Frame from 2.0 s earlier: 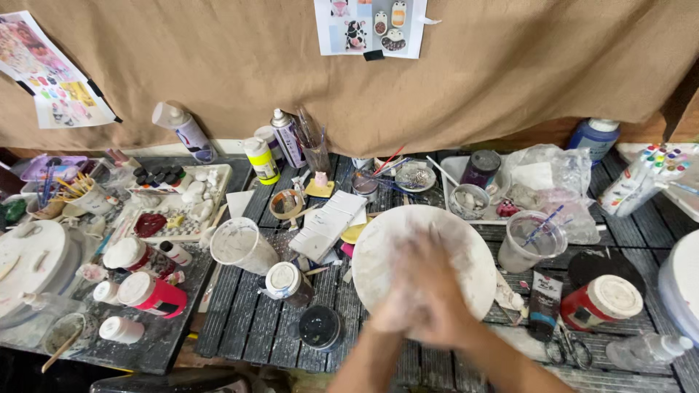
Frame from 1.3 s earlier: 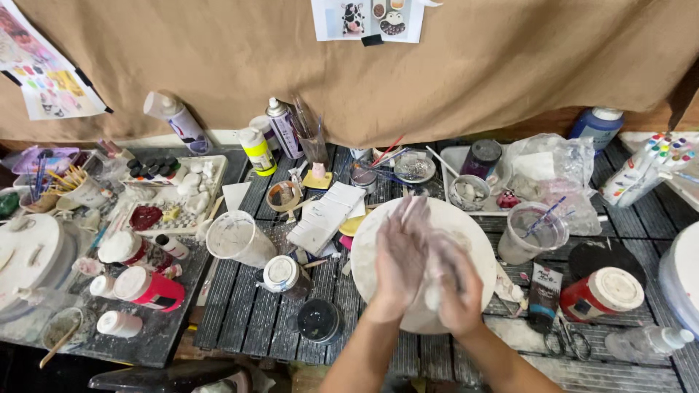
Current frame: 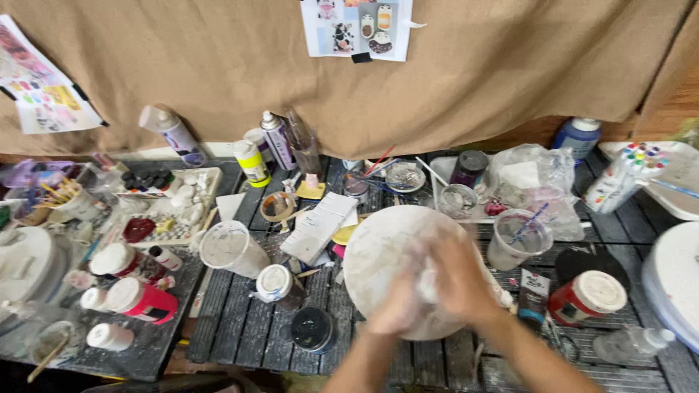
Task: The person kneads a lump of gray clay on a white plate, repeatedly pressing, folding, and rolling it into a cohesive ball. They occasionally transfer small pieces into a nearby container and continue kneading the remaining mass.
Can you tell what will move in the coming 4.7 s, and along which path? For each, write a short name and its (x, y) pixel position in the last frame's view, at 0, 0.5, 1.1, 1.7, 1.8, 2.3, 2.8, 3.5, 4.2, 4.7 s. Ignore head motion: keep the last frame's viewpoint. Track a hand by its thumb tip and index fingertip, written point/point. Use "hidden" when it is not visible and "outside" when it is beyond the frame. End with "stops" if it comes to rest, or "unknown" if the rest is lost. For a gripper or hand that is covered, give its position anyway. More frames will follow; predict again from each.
lump of gray clay: (427, 284) (406, 298) (421, 283) (429, 280) (432, 278) (414, 267) (419, 287) (407, 287) (420, 284) (412, 284)
left hand: (410, 246)/(432, 237) (403, 253)/(425, 235) (396, 253)/(413, 235) (340, 221)/(354, 188) (359, 235)/(376, 201) (391, 255)/(421, 241) (399, 256)/(406, 235) (380, 252)/(387, 210) (398, 271)/(393, 217) (385, 245)/(405, 216)
right hand: (415, 272)/(412, 237) (398, 303)/(384, 248) (396, 278)/(380, 251) (444, 244)/(422, 239) (451, 248)/(429, 217) (387, 273)/(380, 245) (390, 302)/(396, 230) (416, 273)/(411, 218) (422, 257)/(402, 230) (403, 309)/(389, 233)

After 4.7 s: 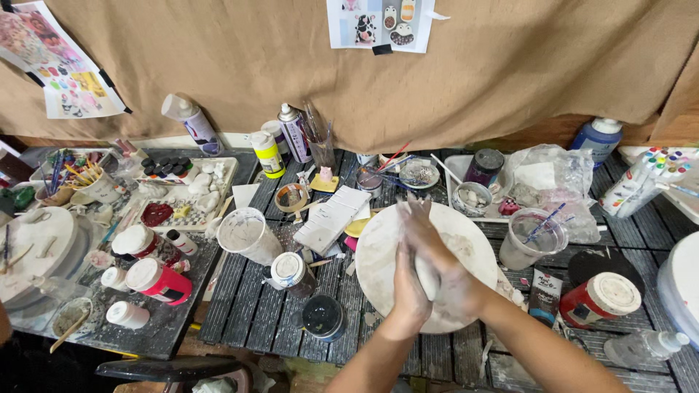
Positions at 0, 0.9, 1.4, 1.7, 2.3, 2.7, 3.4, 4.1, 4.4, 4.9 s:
lump of gray clay: (427, 276) (456, 283) (450, 253) (453, 252) (454, 262) (450, 266) (449, 268) (450, 273) stops
left hand: (401, 237)/(421, 210) (450, 285)/(449, 207) (405, 231)/(402, 191) (435, 245)/(438, 217) (451, 260)/(439, 231) (443, 263)/(452, 243) (442, 267)/(454, 263) (445, 266)/(457, 260) (443, 269)/(458, 258) (447, 273)/(455, 265)
right hand: (419, 298)/(408, 224) (491, 223)/(484, 179) (442, 258)/(444, 232) (477, 247)/(457, 236) (463, 258)/(453, 242) (495, 274)/(491, 232) (450, 278)/(447, 267) (456, 280)/(445, 283) (471, 278)/(456, 270) (468, 275)/(455, 261)

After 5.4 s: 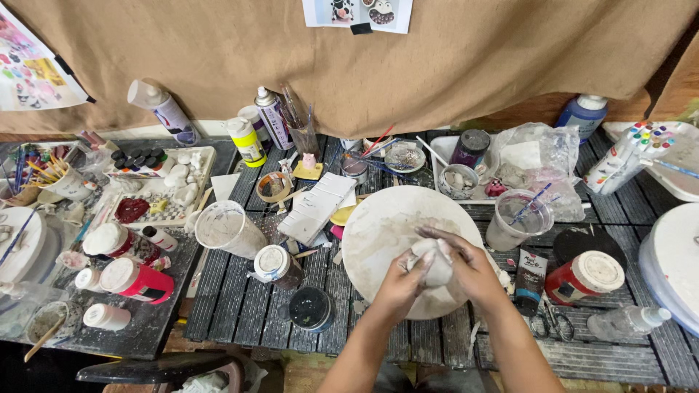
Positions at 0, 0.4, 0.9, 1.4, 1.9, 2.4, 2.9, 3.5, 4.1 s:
lump of gray clay: (430, 263) (432, 264) (421, 248) (433, 262) (424, 251) (431, 258) (431, 260) (434, 257) (430, 254)
left hand: (429, 260)/(436, 253) (416, 252)/(430, 247) (400, 238)/(418, 236) (429, 252)/(430, 234) (405, 241)/(422, 229) (423, 256)/(428, 232) (425, 253)/(422, 231) (436, 261)/(431, 226) (416, 233)/(426, 227)
right hand: (445, 250)/(431, 235) (442, 251)/(433, 241) (447, 244)/(455, 207) (450, 261)/(440, 264) (435, 262)/(431, 249) (445, 268)/(439, 265) (447, 261)/(434, 263) (453, 251)/(440, 248) (430, 261)/(436, 238)

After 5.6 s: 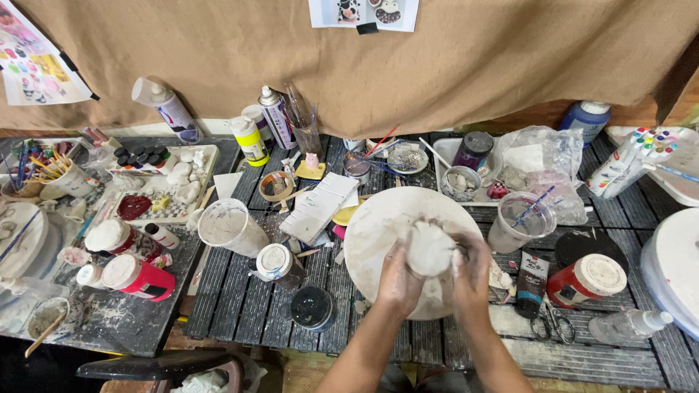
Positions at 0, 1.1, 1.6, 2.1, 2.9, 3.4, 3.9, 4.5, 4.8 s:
lump of gray clay: (429, 250) (421, 259) (419, 261) (404, 259) (433, 250) (404, 270) (411, 270) (399, 273) (393, 271)
left hand: (402, 234)/(418, 227) (417, 256)/(417, 244) (417, 258)/(417, 245) (401, 255)/(401, 241) (393, 247)/(379, 235) (363, 236)/(386, 208) (366, 251)/(377, 206) (382, 223)/(394, 190) (408, 248)/(421, 218)
right hand: (455, 254)/(462, 231) (444, 250)/(440, 237) (439, 254)/(435, 242) (474, 247)/(471, 219) (455, 239)/(448, 234) (410, 265)/(401, 234) (398, 253)/(395, 237) (381, 265)/(384, 211) (372, 279)/(365, 220)

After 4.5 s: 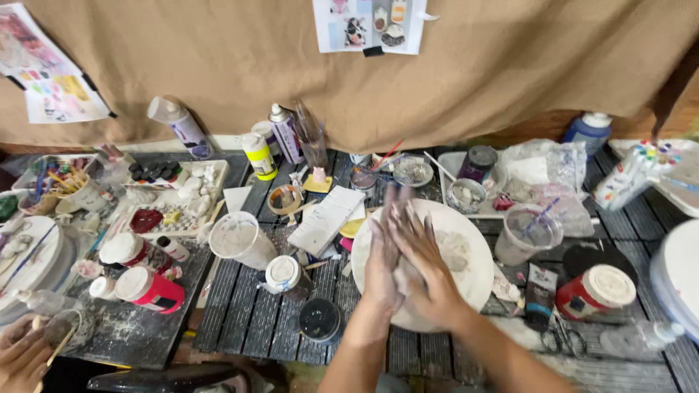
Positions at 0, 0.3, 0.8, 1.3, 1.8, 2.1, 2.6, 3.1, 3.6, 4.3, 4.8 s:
lump of gray clay: (406, 277) (400, 275) (416, 279) (428, 282) (451, 273) (441, 284) (434, 280) (426, 287) (438, 294) (419, 285) (441, 276)
left hand: (389, 228)/(400, 196) (415, 253)/(427, 224) (398, 242)/(431, 227) (419, 273)/(438, 233) (432, 266)/(424, 236) (402, 238)/(426, 213) (417, 252)/(431, 231) (425, 262)/(436, 248) (389, 246)/(424, 233) (396, 245)/(422, 222) (421, 252)/(430, 240)
right hand: (389, 269)/(391, 215) (379, 282)/(373, 224) (407, 279)/(401, 246) (430, 301)/(446, 225) (418, 267)/(438, 196) (419, 294)/(428, 252) (408, 278)/(404, 238) (420, 267)/(418, 214) (425, 282)/(421, 255) (404, 295)/(429, 220) (429, 264)/(455, 203)

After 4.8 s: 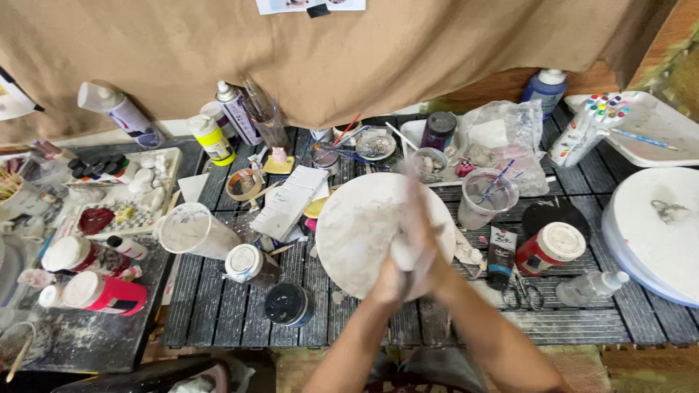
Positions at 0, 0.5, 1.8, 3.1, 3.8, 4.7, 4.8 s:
lump of gray clay: (403, 253) (391, 249) (432, 243) (410, 249) (409, 248) (415, 262) (418, 255)
left hand: (385, 230)/(395, 217) (362, 225)/(386, 209) (410, 225)/(424, 213) (356, 223)/(376, 193) (392, 213)/(421, 197) (379, 218)/(407, 204) (372, 214)/(406, 214)
right hand: (384, 243)/(408, 179) (378, 266)/(385, 213) (424, 236)/(429, 184) (407, 243)/(399, 214) (401, 259)/(389, 208) (395, 270)/(386, 233) (398, 259)/(393, 228)

